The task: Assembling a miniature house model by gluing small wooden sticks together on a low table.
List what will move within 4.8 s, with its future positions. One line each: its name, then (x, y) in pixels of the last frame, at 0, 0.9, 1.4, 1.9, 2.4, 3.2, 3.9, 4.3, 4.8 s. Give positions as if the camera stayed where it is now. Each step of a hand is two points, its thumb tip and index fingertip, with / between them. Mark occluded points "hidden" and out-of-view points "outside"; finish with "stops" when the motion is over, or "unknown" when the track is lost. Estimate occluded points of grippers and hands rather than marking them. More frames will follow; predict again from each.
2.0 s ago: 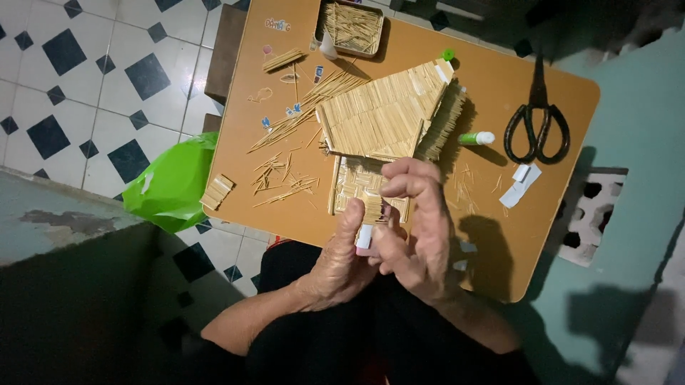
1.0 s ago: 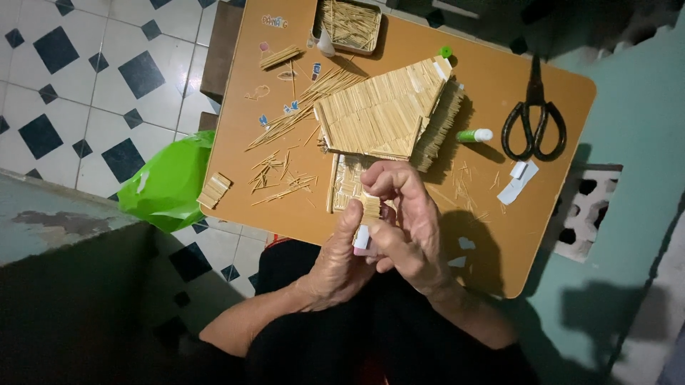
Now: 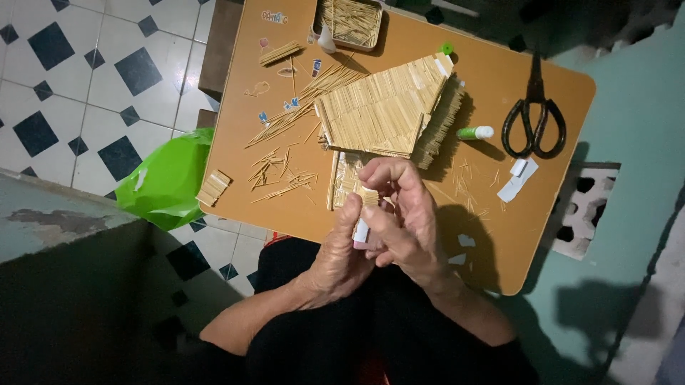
pink card with glued sticks and white strip: (366, 219) (367, 222) (364, 223) (369, 224) (368, 223) (370, 228) (367, 227) (366, 227) (370, 235)
left hand: (351, 194)/(384, 220) (343, 187)/(383, 227) (351, 189)/(387, 224) (349, 192)/(392, 224) (353, 193)/(388, 220) (349, 190)/(389, 230) (349, 194)/(385, 224) (352, 199)/(388, 217) (356, 216)/(379, 235)
right hand: (363, 212)/(370, 180) (390, 276)/(377, 226) (369, 262)/(363, 213) (376, 256)/(368, 213) (371, 264)/(361, 215) (389, 256)/(378, 210) (370, 264)/(363, 215) (372, 275)/(361, 226) (420, 233)/(398, 209)

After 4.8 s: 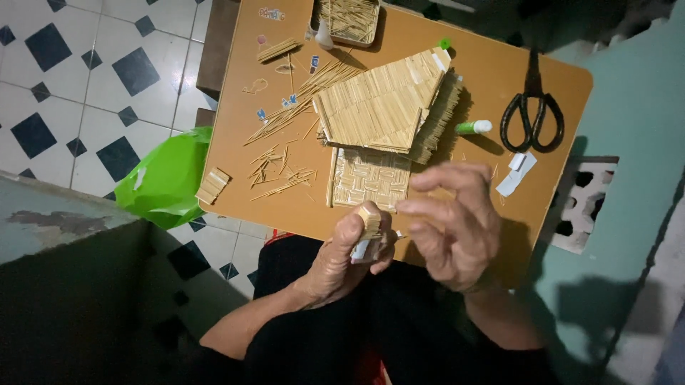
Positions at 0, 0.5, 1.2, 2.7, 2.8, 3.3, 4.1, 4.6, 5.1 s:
pink card with glued sticks and white strip: (368, 233) (370, 246) (369, 239) (195, 214) (194, 213) (193, 210) (182, 209) stops
left hand: (354, 214)/(377, 233) (360, 229)/(389, 228) (362, 226)/(385, 230) (153, 188)/(220, 208) (151, 187)/(220, 208) (152, 185)/(221, 203) (138, 187)/(203, 197) stops
right hand: (418, 230)/(396, 206) (386, 229)/(365, 217) (392, 230)/(371, 208) (313, 181)/(305, 172) (309, 179)/(301, 166) (307, 170)/(306, 175) (299, 175)/(301, 176) (300, 180)/(302, 180) (293, 175)/(297, 175)

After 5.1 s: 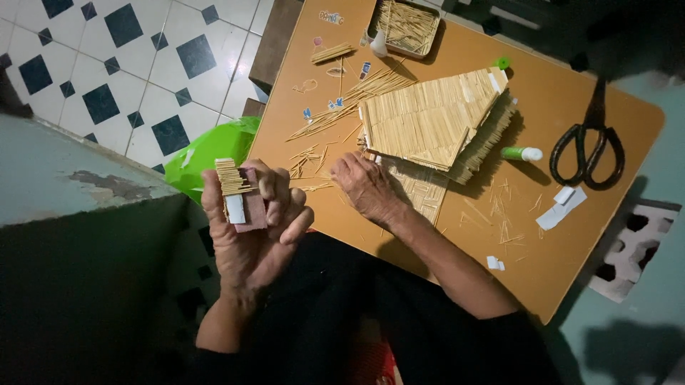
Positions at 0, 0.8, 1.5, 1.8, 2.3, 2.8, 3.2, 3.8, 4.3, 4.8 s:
pink card with glued sticks and white strip: (242, 196) (247, 195) (248, 192) (247, 191) (248, 191) (244, 193) (256, 195) (355, 212) (341, 202) (322, 187)
short thin wooden stick: hidden hidden hidden hidden (345, 181) (339, 185) (340, 197) (388, 211) (504, 213) hidden
left hand: (207, 171)/(260, 190) (211, 170)/(269, 195) (216, 169)/(264, 185) (215, 169)/(262, 178) (215, 168)/(264, 186) (212, 173)/(257, 176) (226, 173)/(279, 196) (332, 182)/(367, 204) (314, 171)/(353, 189) (287, 159)/(333, 185)
right hand: (335, 172)/(339, 173) (351, 172)/(351, 174) (360, 169)/(361, 172) (357, 168)/(359, 173) (355, 173)/(349, 168) (351, 187)/(337, 182) (348, 201)/(340, 195) (409, 214)/(400, 206) (529, 217)/(532, 212) (509, 238)/(506, 237)

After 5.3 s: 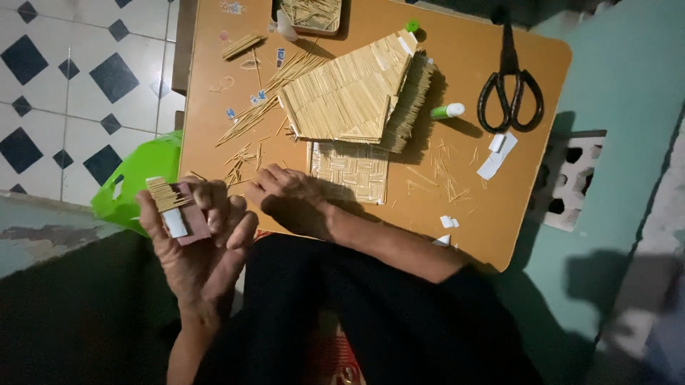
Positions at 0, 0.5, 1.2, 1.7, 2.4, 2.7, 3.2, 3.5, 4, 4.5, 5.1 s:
pink card with glued sticks and white strip: (180, 211) (196, 202) (206, 203) (231, 201) (227, 205) (223, 208) (217, 209) (214, 211) (213, 210) (213, 209) (197, 210)
long white paper strip: (497, 156) (497, 156) (503, 153) (512, 154) stops
left hand: (126, 198)/(195, 204) (158, 186)/(209, 190) (169, 186)/(215, 185) (198, 179)/(244, 180) (194, 184)/(242, 184) (188, 186)/(232, 186) (184, 191)/(231, 188) (181, 192)/(225, 189) (181, 191)/(226, 189) (181, 190)/(228, 194) (163, 194)/(208, 196)
right hand: (260, 183)/(263, 192) (462, 214)/(474, 191) (504, 168)/(499, 150) (514, 186)/(515, 171) (465, 157)/(460, 148) (438, 158)/(434, 143) (464, 187)/(451, 149) (463, 179)/(450, 164) (474, 172)/(464, 160) (460, 175)/(455, 161) (461, 169)/(455, 164)

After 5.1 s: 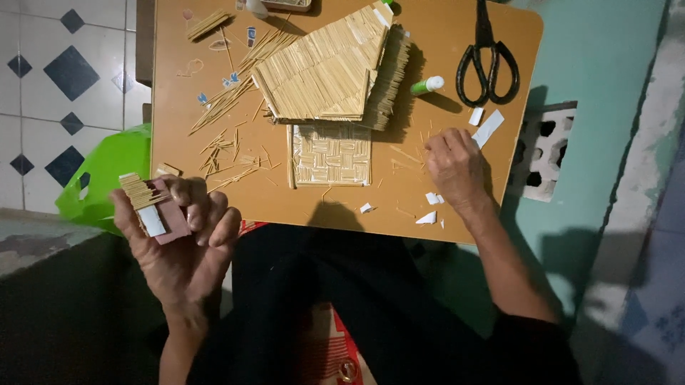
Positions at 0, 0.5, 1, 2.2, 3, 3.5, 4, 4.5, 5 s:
pink card with glued sticks and white strip: (156, 209) (130, 214) (116, 221) (114, 213) (150, 175) (139, 176) (130, 183) (139, 183) (133, 184)
small bunch of short wooden sticks: (427, 150) (444, 140) (320, 178) (210, 170) hidden hidden hidden hidden hidden
left hand: (115, 194)/(167, 193) (84, 201)/(132, 193) (69, 207)/(121, 196) (48, 201)/(127, 202) (104, 153)/(164, 153) (92, 156)/(153, 161) (73, 165)/(142, 170) (81, 168)/(151, 172) (79, 171)/(149, 173)
right hand: (437, 150)/(431, 145) (446, 149)/(445, 139) (323, 182)/(319, 175) (225, 174)/(224, 180) (438, 180)/(452, 152) (447, 160)/(443, 134) (431, 163)/(414, 143) (427, 163)/(412, 150) (424, 157)/(419, 155)

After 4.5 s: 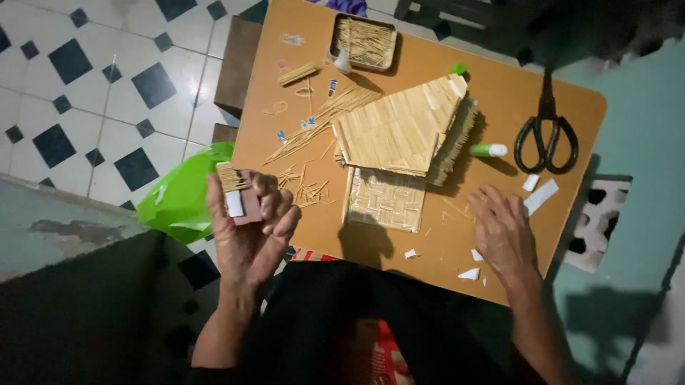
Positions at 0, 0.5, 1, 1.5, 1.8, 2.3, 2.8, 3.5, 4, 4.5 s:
pink card with glued sticks and white strip: (240, 194) (234, 194) (227, 196) (225, 197) (224, 197) (225, 198) (223, 199) (215, 205) (233, 199) (239, 199)
small bunch of short wooden sticks: (478, 205) (476, 206) (478, 206) (481, 203) (483, 201) (485, 203) (428, 189) hidden hidden hidden
left hand: (201, 175)/(251, 186) (198, 177)/(248, 187) (190, 180)/(241, 191) (196, 181)/(238, 194) (194, 180)/(239, 193) (196, 183)/(241, 193) (182, 185)/(236, 193) (176, 188)/(226, 197) (199, 183)/(247, 193) (204, 183)/(253, 191)
right hand: (481, 213)/(468, 199) (477, 207)/(473, 205) (479, 204)/(479, 206) (496, 206)/(491, 198) (497, 208)/(494, 200) (492, 215)/(493, 207) (423, 206)/(420, 190) (298, 183)/(298, 187) (293, 190)/(297, 191) (300, 197)/(299, 199)

